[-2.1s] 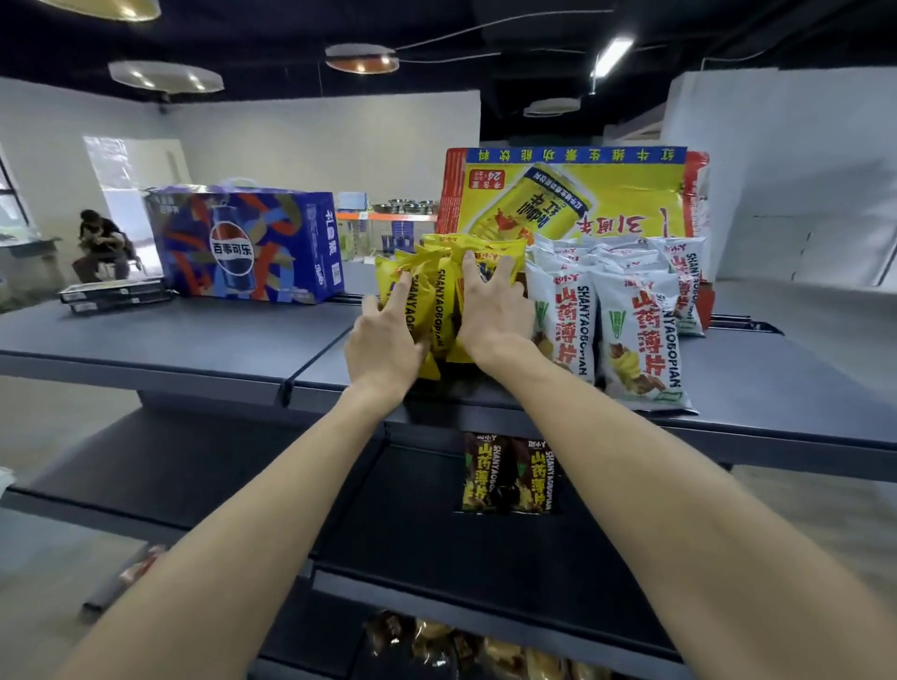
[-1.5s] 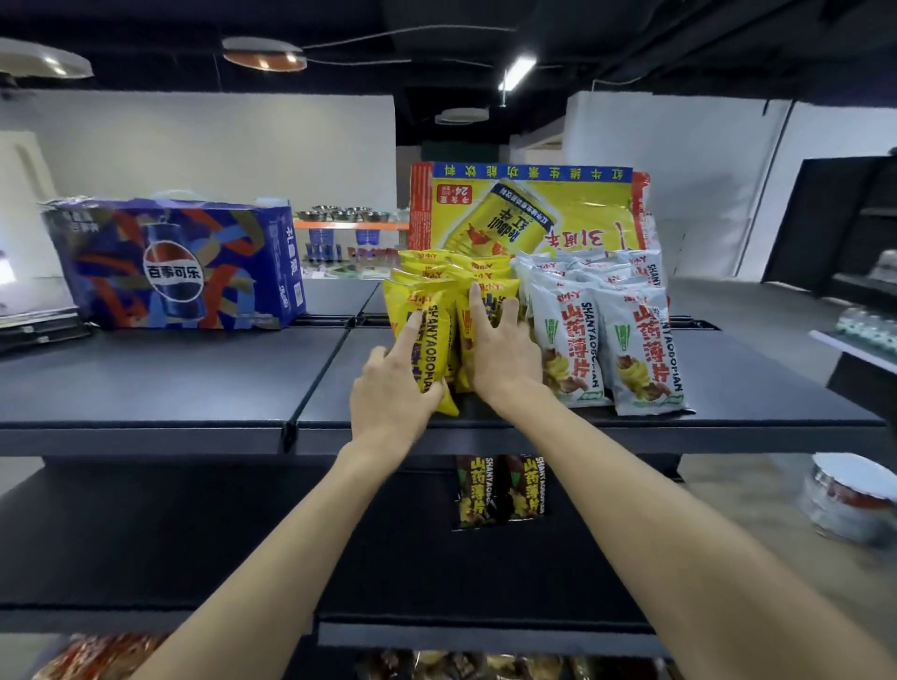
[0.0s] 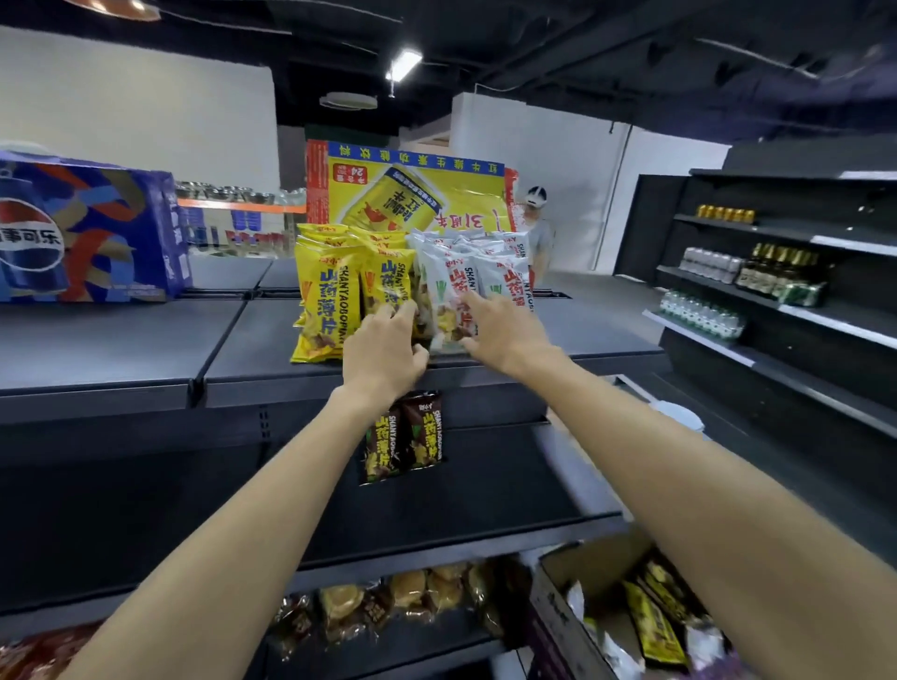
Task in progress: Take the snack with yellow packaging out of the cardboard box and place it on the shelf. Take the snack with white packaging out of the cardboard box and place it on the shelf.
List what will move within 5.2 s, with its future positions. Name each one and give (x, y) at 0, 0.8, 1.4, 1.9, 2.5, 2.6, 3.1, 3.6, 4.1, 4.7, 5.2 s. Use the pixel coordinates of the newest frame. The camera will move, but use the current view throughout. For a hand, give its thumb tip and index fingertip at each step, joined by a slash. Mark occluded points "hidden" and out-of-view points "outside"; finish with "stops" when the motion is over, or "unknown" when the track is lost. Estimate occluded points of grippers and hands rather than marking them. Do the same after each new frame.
white snack bag: (621, 658) (621, 658) (621, 658) (621, 658) (621, 658) (630, 660) outside outside (618, 612) (626, 649) (627, 656)
white snack bag: (704, 645) (704, 645) (704, 645) (704, 645) (704, 645) (707, 643) (707, 643) (703, 658) (693, 632) (654, 638) (649, 643)
left hand: (421, 340)/(411, 312) (692, 377)/(687, 362) (665, 559)/(656, 544) (640, 616)/(634, 609) (634, 670)/(615, 654) (640, 670)/(623, 655) (631, 676)/(618, 666) outside (633, 623)/(611, 607) (639, 650)/(609, 625) (645, 658)/(604, 634)
right hand: (464, 338)/(467, 306) (713, 386)/(717, 356) (705, 519)/(712, 503) (704, 587)/(711, 579) (693, 621)/(672, 600) (703, 622)/(681, 608) (717, 626)/(708, 626) (708, 667)/(714, 664) (695, 613)/(697, 606) (675, 637)/(660, 628) (659, 648)/(639, 625)

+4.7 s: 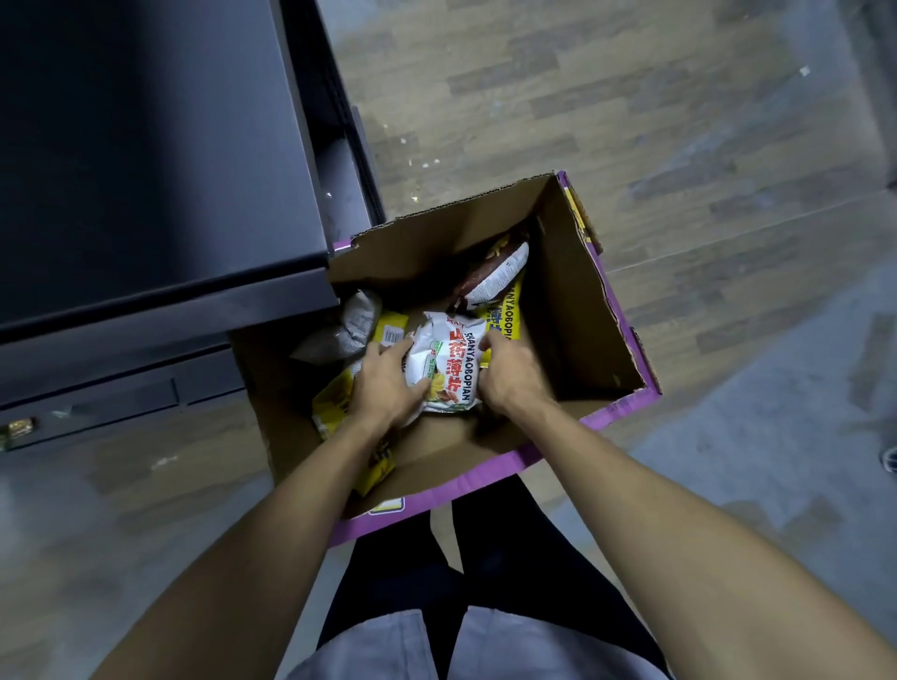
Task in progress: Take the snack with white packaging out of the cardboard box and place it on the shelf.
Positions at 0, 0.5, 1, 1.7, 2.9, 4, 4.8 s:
white snack bag: (423, 365) (422, 374) (443, 388) (444, 380) (410, 377) hidden hidden
white snack bag: (458, 365) (456, 361) (531, 354) (519, 354) (510, 375) hidden hidden
left hand: (430, 379)/(407, 337) (436, 386)/(393, 353) (454, 400)/(436, 353) (455, 400)/(440, 341) (408, 406)/(391, 341) unknown
right hand: (490, 365)/(480, 346) (466, 370)/(459, 332) (511, 376)/(524, 321) (495, 369)/(537, 317) (486, 378)/(535, 307) unknown

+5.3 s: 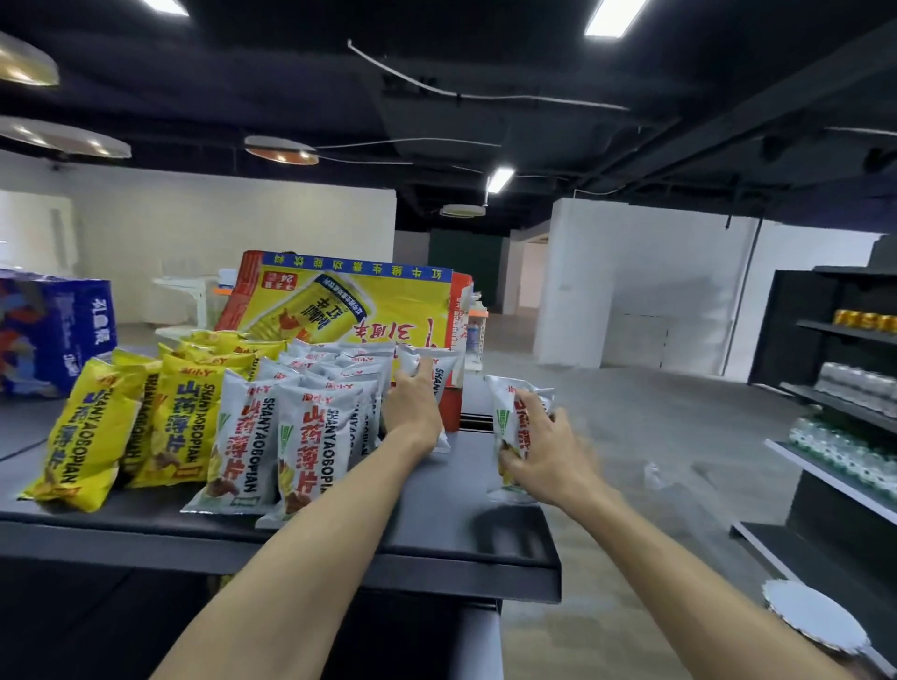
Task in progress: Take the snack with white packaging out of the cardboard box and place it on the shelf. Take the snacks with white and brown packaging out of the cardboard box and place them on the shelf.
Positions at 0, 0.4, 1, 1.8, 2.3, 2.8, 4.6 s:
white snack bag: (425, 393) (424, 396) (400, 417) hidden hidden hidden hidden
white snack bag: (519, 435) (510, 439) (435, 412) (419, 427) (419, 427) hidden hidden
left hand: (414, 395)/(424, 364) (412, 408)/(419, 387) (415, 344)/(420, 333) (409, 382)/(418, 373) (614, 571)/(613, 548) outside outside
right hand: (502, 442)/(517, 389) (498, 445)/(511, 392) (421, 414)/(441, 369) (417, 463)/(446, 403) (683, 634)/(686, 561) outside outside

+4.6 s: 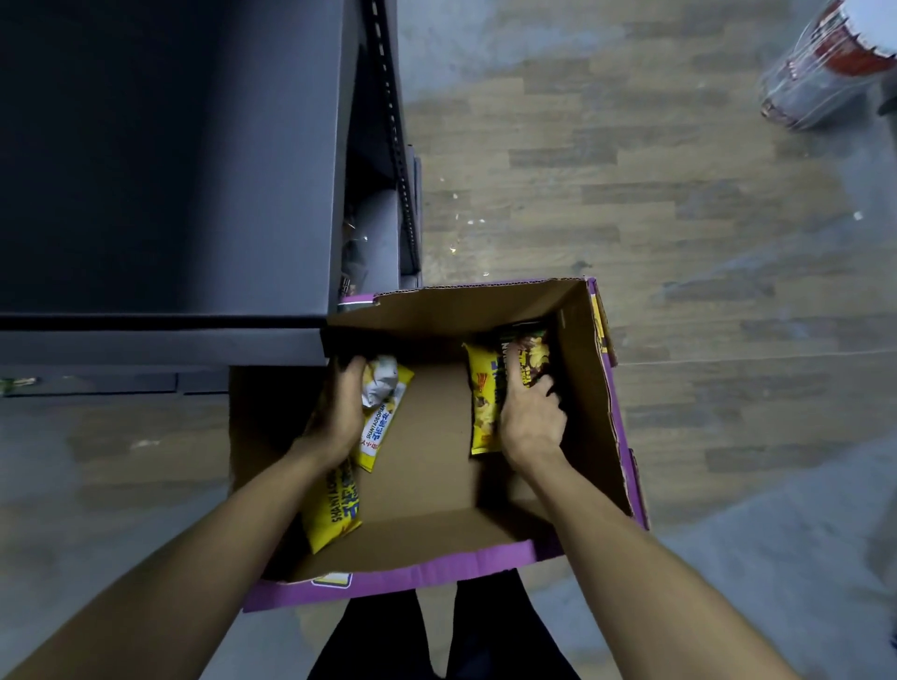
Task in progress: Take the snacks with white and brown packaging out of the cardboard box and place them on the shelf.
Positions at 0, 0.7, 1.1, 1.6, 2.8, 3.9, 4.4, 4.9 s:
white snack bag: (376, 381) (411, 445) (414, 452) (397, 426) (422, 421) (393, 428) (286, 586) hidden
brown snack bag: (526, 362) (494, 411) (478, 411) (486, 390) (522, 396) (497, 395) (444, 529) outside
left hand: (369, 374)/(377, 376) (381, 444)/(407, 407) (380, 439)/(399, 419) (400, 458)/(417, 424) (427, 474)/(422, 387) (416, 450)/(395, 380) (365, 525)/(324, 426) outside
right hand: (515, 409)/(518, 341) (493, 426)/(507, 400) (490, 422)/(490, 382) (477, 420)/(513, 357) (487, 445)/(519, 375) (484, 426)/(507, 354) (439, 526)/(477, 421) outside

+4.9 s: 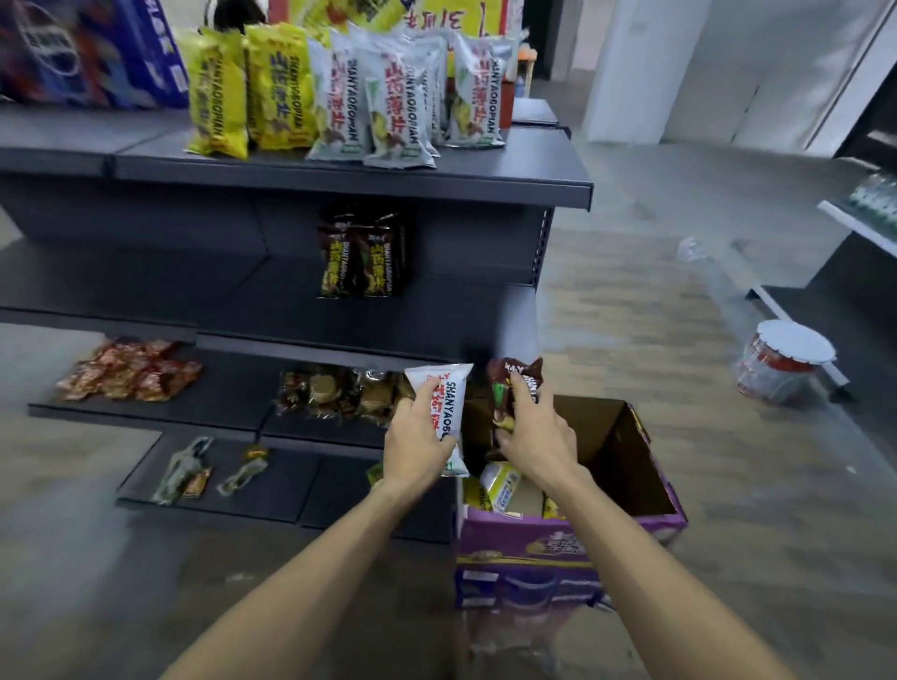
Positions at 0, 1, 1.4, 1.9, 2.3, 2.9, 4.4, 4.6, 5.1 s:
white snack bag: (442, 414) (221, 324) (233, 273) (231, 276) (215, 272) (270, 276) (479, 92) (475, 94) (487, 89)
brown snack bag: (514, 393) (329, 319) (336, 261) (343, 273) (330, 269) stops
left hand: (452, 432)/(436, 375) (238, 343)/(223, 293) (245, 299)/(236, 252) (240, 298)/(235, 256) (224, 295)/(225, 253) (284, 299)/(279, 246) (481, 109)/(479, 54) (485, 124)/(473, 69) (500, 120)/(496, 102)
right hand: (501, 429)/(516, 370) (298, 353)/(313, 301) (315, 283)/(324, 236) (308, 292)/(335, 246) (296, 287)/(327, 250) (338, 276)/(355, 251) (549, 112)/(553, 106) (551, 122)/(549, 118) (578, 126)/(574, 120)

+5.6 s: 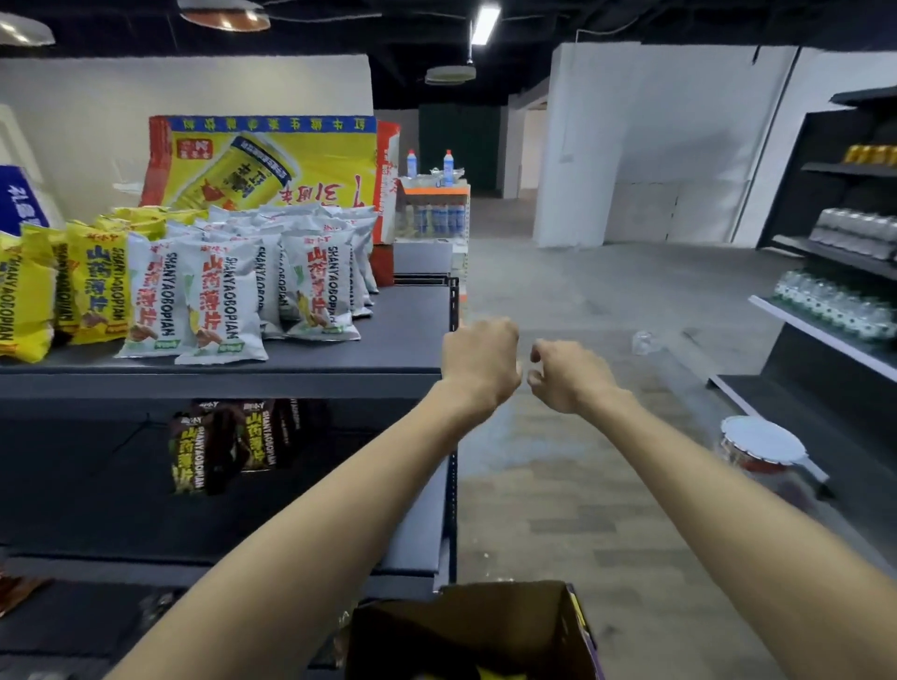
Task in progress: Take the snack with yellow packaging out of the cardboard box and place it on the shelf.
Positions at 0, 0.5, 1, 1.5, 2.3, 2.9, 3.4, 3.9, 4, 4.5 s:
yellow snack bag: hidden outside outside outside outside (485, 674) (489, 665) (490, 637) (477, 643) outside
yellow snack bag: outside outside outside outside outside outside outside (540, 659) (538, 665) outside
left hand: (508, 353)/(506, 344) (484, 667)/(478, 647) outside outside outside outside outside outside/(469, 622) outside/(464, 615) outside/(421, 646)
right hand: (535, 367)/(539, 358) (541, 606)/(551, 593) outside outside outside outside outside (534, 678)/(541, 622) outside/(539, 628) outside/(514, 648)

